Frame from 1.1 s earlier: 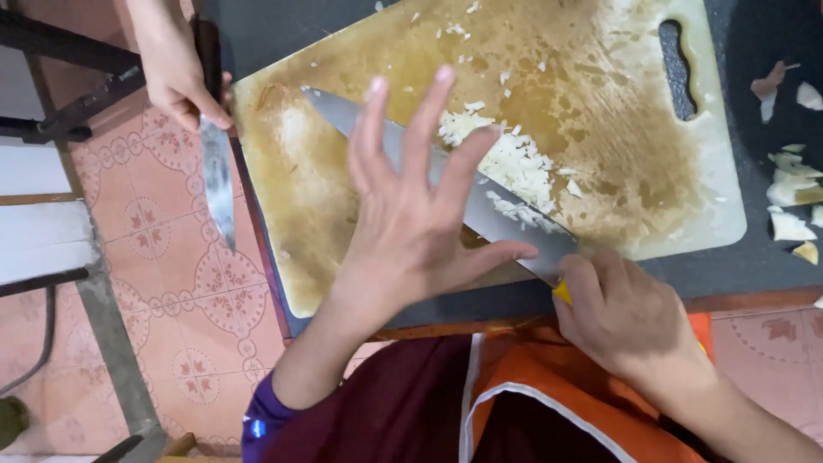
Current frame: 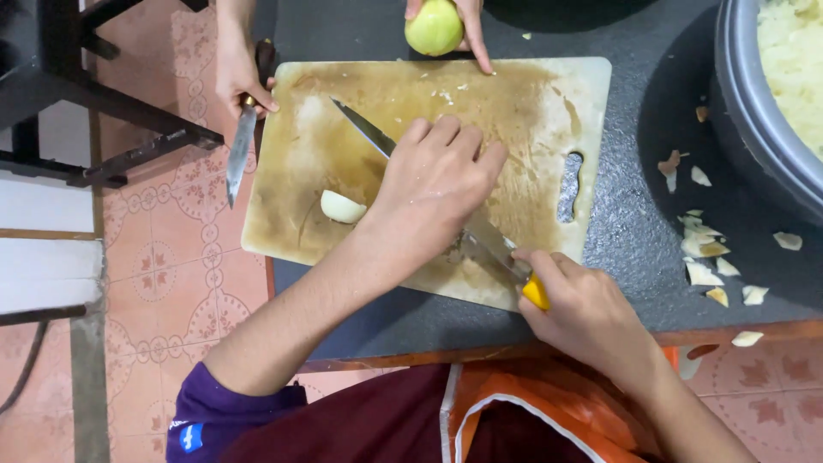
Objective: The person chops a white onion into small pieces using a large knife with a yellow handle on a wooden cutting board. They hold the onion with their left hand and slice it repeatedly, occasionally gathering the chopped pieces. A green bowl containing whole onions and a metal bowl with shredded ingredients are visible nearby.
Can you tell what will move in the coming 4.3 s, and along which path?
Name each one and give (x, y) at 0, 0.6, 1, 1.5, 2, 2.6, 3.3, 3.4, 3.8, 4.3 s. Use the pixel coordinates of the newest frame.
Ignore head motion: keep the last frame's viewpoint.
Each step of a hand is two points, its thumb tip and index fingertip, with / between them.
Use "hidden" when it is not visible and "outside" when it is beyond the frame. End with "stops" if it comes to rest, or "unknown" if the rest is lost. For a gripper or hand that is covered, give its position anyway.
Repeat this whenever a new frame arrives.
large knife with yellow handle: (473, 228) (536, 227) (597, 221) (592, 220) (584, 218) (572, 242) (576, 236) (588, 231) (606, 234) (502, 255)
stained cutting board: (431, 177) (431, 177) (431, 177) (431, 177) (396, 132) (375, 140) (404, 136) stops
peeled white onion half: (341, 207) (341, 207) (341, 207) (341, 207) (341, 207) (341, 207) (341, 207) (341, 207) (434, 149) (383, 252)
left hand: (458, 164)/(480, 162) (471, 295)/(471, 288) (592, 253)/(555, 218) (535, 319)/(522, 314) (328, 280)/(323, 278) (285, 269)/(250, 261) (382, 261)/(362, 237) (430, 225)/(412, 192) (445, 169)/(454, 142) (400, 266)/(385, 237)
right hand: (531, 295)/(519, 259) (576, 316)/(576, 277) (626, 345)/(643, 304) (626, 348)/(642, 306) (617, 342)/(629, 302) (612, 352)/(617, 316) (611, 346)/(617, 311) (612, 346)/(620, 312) (624, 349)/(636, 318) (550, 337)/(544, 302)

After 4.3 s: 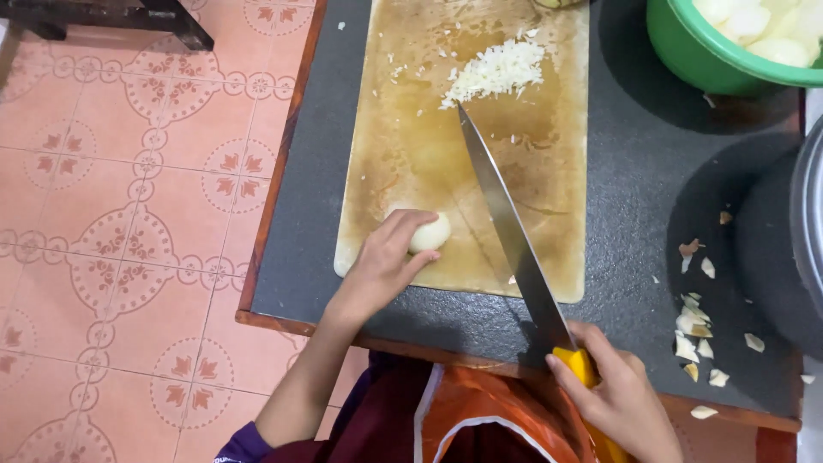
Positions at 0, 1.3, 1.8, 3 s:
large knife with yellow handle: (532, 277) (520, 262) (522, 265) (515, 243)
peeled white onion half: (427, 233) (372, 191) (380, 205) (407, 222)
left hand: (437, 253)/(434, 219) (442, 241)/(442, 221) (444, 246)/(444, 222) (449, 249)/(452, 219)
right hand: (556, 366)/(559, 332) (533, 328)/(542, 303) (531, 328)/(541, 302) (534, 324)/(543, 289)

